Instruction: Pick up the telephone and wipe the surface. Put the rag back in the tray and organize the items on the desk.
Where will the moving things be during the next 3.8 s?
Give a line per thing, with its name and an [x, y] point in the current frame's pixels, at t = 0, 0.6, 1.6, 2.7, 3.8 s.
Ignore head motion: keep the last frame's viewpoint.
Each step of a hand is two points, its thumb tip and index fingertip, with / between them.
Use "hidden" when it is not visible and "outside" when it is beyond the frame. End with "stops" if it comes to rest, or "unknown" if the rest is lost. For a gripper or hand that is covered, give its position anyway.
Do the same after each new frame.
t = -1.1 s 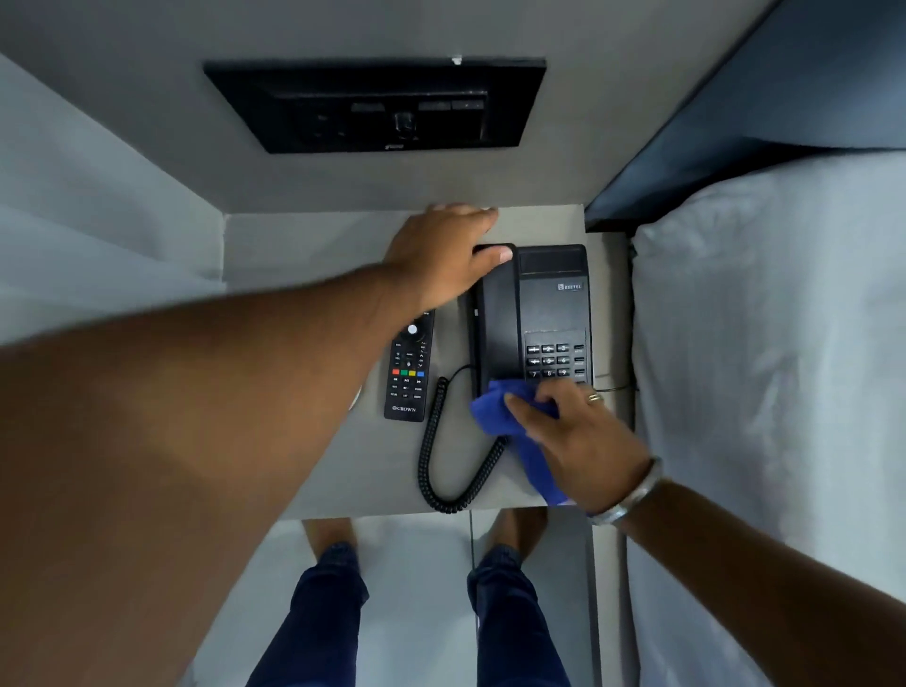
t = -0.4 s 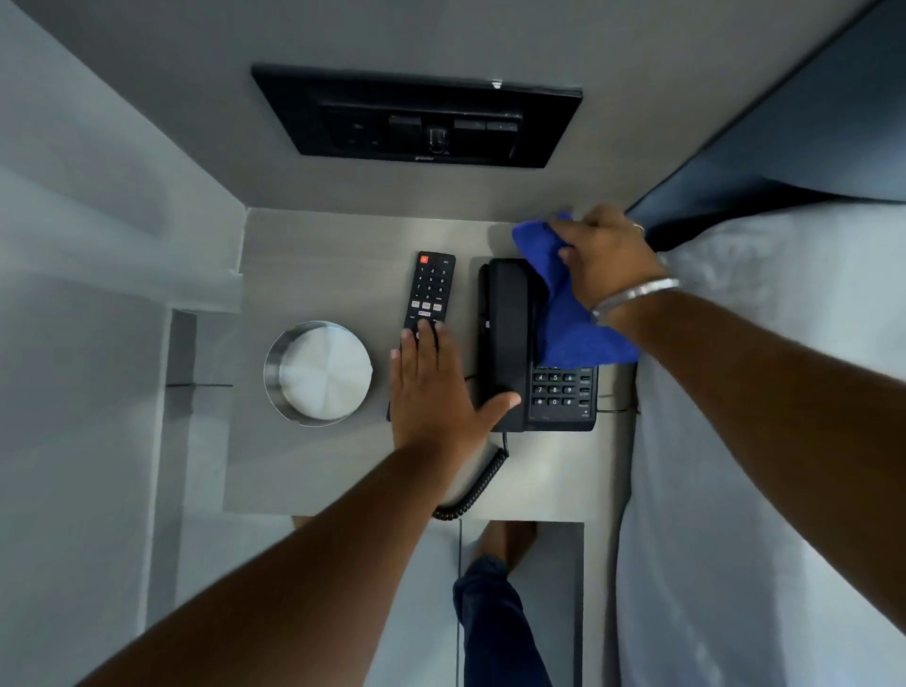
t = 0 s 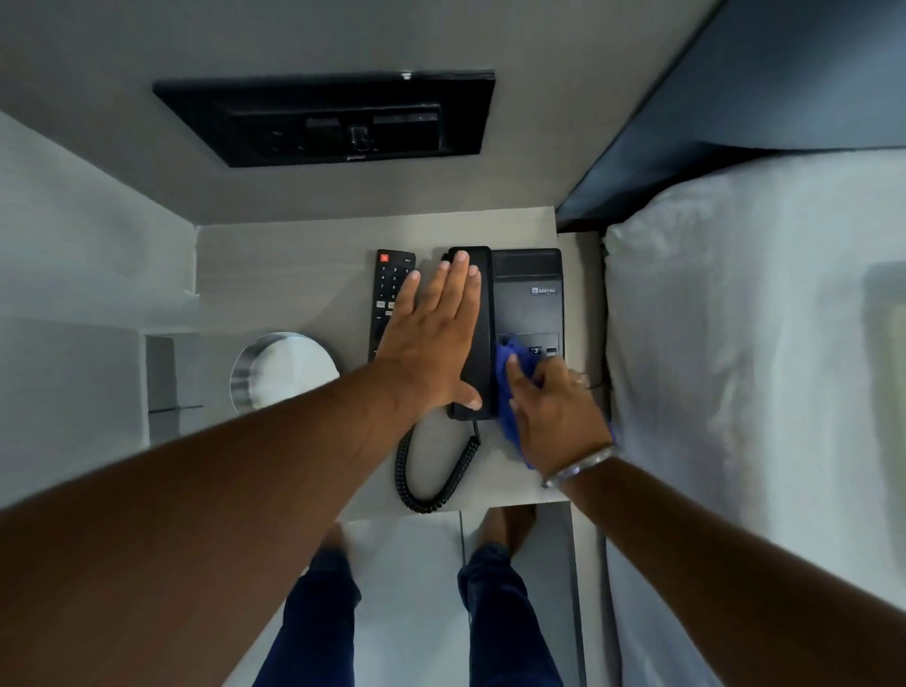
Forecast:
blue cleaning cloth: [518, 394] [535, 335] outside outside hidden
left hand: [480, 399]/[469, 264] [481, 398]/[468, 265] outside outside [406, 315]/[399, 245]
right hand: [517, 414]/[513, 363] [546, 352]/[552, 292] unknown

